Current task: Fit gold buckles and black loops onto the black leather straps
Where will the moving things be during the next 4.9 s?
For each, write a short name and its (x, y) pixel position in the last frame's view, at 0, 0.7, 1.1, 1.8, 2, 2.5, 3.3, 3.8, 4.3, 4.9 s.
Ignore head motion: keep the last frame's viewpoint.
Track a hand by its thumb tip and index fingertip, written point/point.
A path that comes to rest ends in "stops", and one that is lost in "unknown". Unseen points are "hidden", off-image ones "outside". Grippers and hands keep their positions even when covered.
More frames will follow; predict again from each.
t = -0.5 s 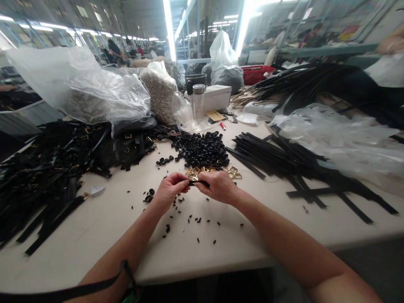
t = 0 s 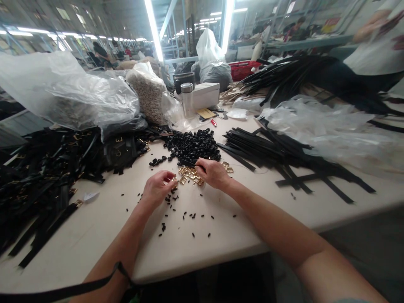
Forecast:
black leather strap: (196, 167) (191, 169) (190, 169) (190, 172) (191, 177) (189, 178) (196, 169) (188, 176) (183, 178) (185, 182)
gold buckle: (174, 183) (174, 183) (175, 188) (178, 192) (181, 184) (182, 183) (181, 175) (177, 173) (184, 179) (182, 179)
left hand: (176, 181)/(174, 179) (178, 186)/(178, 183) (179, 192)/(175, 185) (180, 193)/(175, 194) (181, 187)/(177, 189) (187, 187)/(183, 178) (177, 180)/(177, 172) (177, 177)/(173, 169) (182, 180)/(180, 173) (182, 179)/(179, 176)
right hand: (197, 167)/(197, 170) (195, 169)/(195, 173) (195, 170)/(194, 173) (192, 174)/(192, 177) (186, 183)/(189, 182) (184, 184)/(185, 184) (191, 167)/(189, 170) (186, 178)/(183, 182) (184, 181)/(185, 187) (181, 186)/(186, 189)

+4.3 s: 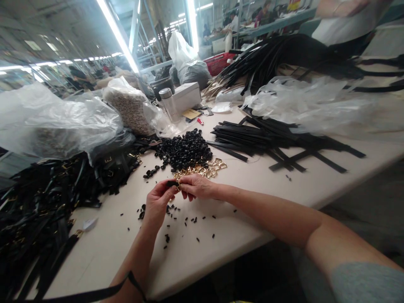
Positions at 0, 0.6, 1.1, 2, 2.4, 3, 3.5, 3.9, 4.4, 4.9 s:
black leather strap: (177, 184) (180, 188) (182, 186) (175, 185) (179, 184) (183, 189) (189, 191) (177, 175) (169, 160) (163, 167)
gold buckle: (177, 185) (176, 186) (177, 185) (177, 186) (176, 184) (179, 190) (186, 194) (177, 184) (178, 183) (180, 182)
left hand: (176, 187)/(173, 181) (175, 187)/(172, 183) (174, 187)/(172, 185) (175, 186)/(174, 185) (175, 186)/(170, 185) (177, 190)/(179, 184) (186, 196)/(185, 195) (177, 187)/(176, 185) (180, 187)/(179, 185) (159, 189)/(160, 188)
right hand: (179, 187)/(181, 194) (177, 193)/(183, 195) (178, 190)/(184, 196) (182, 190)/(184, 195) (178, 188)/(182, 190) (180, 192)/(186, 192) (182, 179)/(186, 180) (175, 191)/(178, 187) (176, 181)/(173, 182) (179, 181)/(180, 185)

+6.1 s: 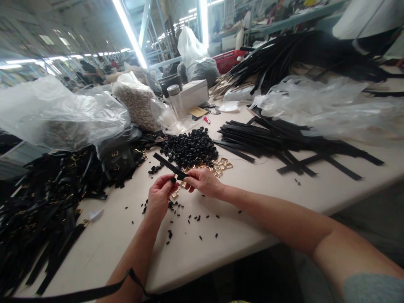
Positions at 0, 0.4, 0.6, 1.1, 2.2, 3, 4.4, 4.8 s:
black leather strap: (170, 167) (170, 170) (174, 173) (174, 173) (165, 173) (161, 180) (52, 233) hidden
small black loop: (174, 180) (176, 181) (179, 182) (182, 181) (177, 178) (176, 180) hidden hidden
left hand: (174, 181)/(173, 177) (175, 180)/(173, 179) (177, 182)/(176, 179) (180, 184)/(180, 179) (173, 178)/(173, 180) (180, 182)/(178, 179) (18, 219)/(15, 226) (135, 182)/(132, 178)

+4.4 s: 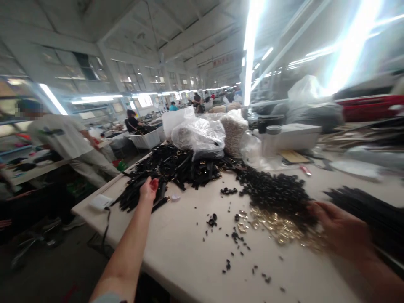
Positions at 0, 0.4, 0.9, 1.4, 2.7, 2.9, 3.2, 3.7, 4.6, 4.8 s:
black leather strap: (328, 217) (328, 217) (324, 209) (266, 229) (279, 225) (278, 228) (273, 229) (270, 230) (262, 223) (264, 228)
small black loop: hidden hidden hidden hidden (246, 215) (251, 217) (254, 221) (255, 222) (244, 211) (247, 217)
left hand: (152, 176)/(150, 179) (215, 194)/(214, 190) (250, 214)/(246, 210) (256, 220)/(249, 211) (247, 213)/(247, 219) (250, 215)/(248, 219) (255, 221)/(254, 224) (256, 221)/(254, 225) (244, 207)/(240, 208) (248, 212)/(244, 209)

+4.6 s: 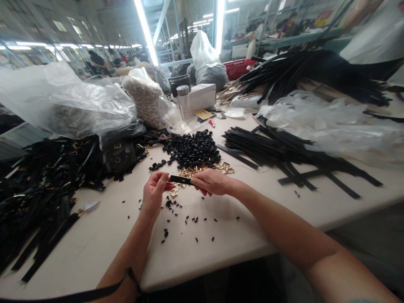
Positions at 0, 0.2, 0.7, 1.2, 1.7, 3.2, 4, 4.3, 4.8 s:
black leather strap: (186, 181) (187, 184) (192, 180) (200, 180) (200, 182) (207, 178) (205, 184) (196, 182) (201, 169)
small black loop: (170, 178) (174, 182) (175, 180) (182, 184) (179, 183) (183, 179) hidden hidden hidden
left hand: (168, 175)/(168, 176) (173, 178)/(171, 176) (176, 179)/(175, 179) (183, 181)/(182, 184) (175, 180)/(175, 177) (184, 177)/(180, 176) (190, 182)/(187, 181) (187, 181)/(184, 183) (172, 177)/(169, 179)
right hand: (190, 182)/(198, 190) (189, 183)/(200, 193) (193, 183)/(193, 184) (186, 184)/(185, 179) (186, 183)/(190, 183) (188, 180)/(191, 180) (185, 181)/(183, 169) (187, 183)/(192, 183) (194, 170)/(197, 173)

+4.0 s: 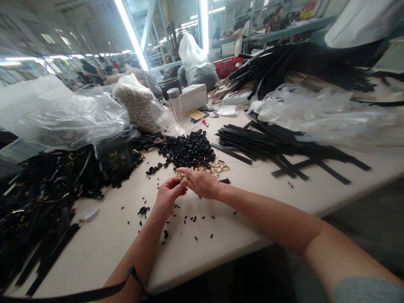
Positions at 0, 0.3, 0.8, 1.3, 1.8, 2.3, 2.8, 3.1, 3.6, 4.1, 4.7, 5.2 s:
black leather strap: (201, 183) (191, 181) (196, 168) (194, 179) (189, 179) (188, 179) (188, 181) (188, 179) (189, 180) (183, 180) (183, 183) (184, 189)
gold buckle: hidden hidden (166, 185) (178, 181) (173, 190) (172, 191) (171, 193) (173, 191) (172, 182) stops
left hand: (186, 183)/(183, 182) (182, 181)/(180, 184) (168, 179)/(165, 181) (180, 182)/(179, 187) (173, 197)/(172, 194) (174, 198)/(172, 197) (173, 199)/(171, 195) (174, 196)/(173, 196) (170, 179)/(169, 179) (172, 178)/(171, 180) (169, 175)/(166, 178) (169, 175)/(165, 180)
right hand: (180, 182)/(178, 171) (183, 184)/(188, 184) (189, 171)/(192, 173) (181, 185)/(187, 187) (185, 179)/(191, 182) (185, 180)/(190, 182) (186, 180)/(191, 183) (186, 179)/(189, 181) (186, 180)/(186, 184) (180, 182)/(179, 183) (183, 185)/(184, 188) (183, 193)/(184, 197)

